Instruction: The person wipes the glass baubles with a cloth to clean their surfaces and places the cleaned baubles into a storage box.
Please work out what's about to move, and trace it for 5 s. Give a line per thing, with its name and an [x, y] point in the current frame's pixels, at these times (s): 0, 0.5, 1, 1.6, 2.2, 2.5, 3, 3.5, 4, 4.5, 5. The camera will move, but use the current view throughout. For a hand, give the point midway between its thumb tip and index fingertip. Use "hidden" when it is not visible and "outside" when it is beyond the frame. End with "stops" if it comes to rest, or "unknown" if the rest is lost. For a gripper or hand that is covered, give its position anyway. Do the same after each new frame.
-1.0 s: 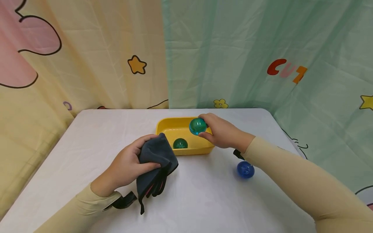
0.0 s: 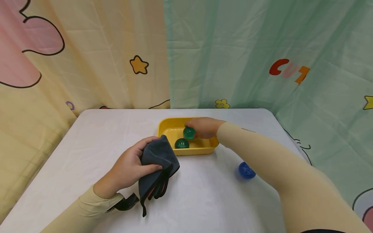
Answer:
dark grey cleaning cloth: [158, 167] [159, 167] [160, 167] [160, 169] [161, 169] [161, 170] [163, 171] [163, 171] [165, 171] [172, 175] [171, 173]
teal glass bauble: [189, 133] [191, 134] [193, 133] [171, 131] stops
dark blue glass bauble: [247, 171] [247, 171] [247, 171] [247, 171] [247, 171] [247, 171] [248, 171] [246, 172] [220, 160] [185, 160] [183, 158]
left hand: [159, 153] [160, 153] [161, 153] [162, 154] [162, 155] [163, 156] [166, 157] [165, 158] [169, 157] [178, 159] [179, 158]
right hand: [189, 137] [188, 137] [189, 137] [195, 128] [244, 166] [247, 174] [247, 174] [245, 175] [217, 163] [185, 161] [183, 160]

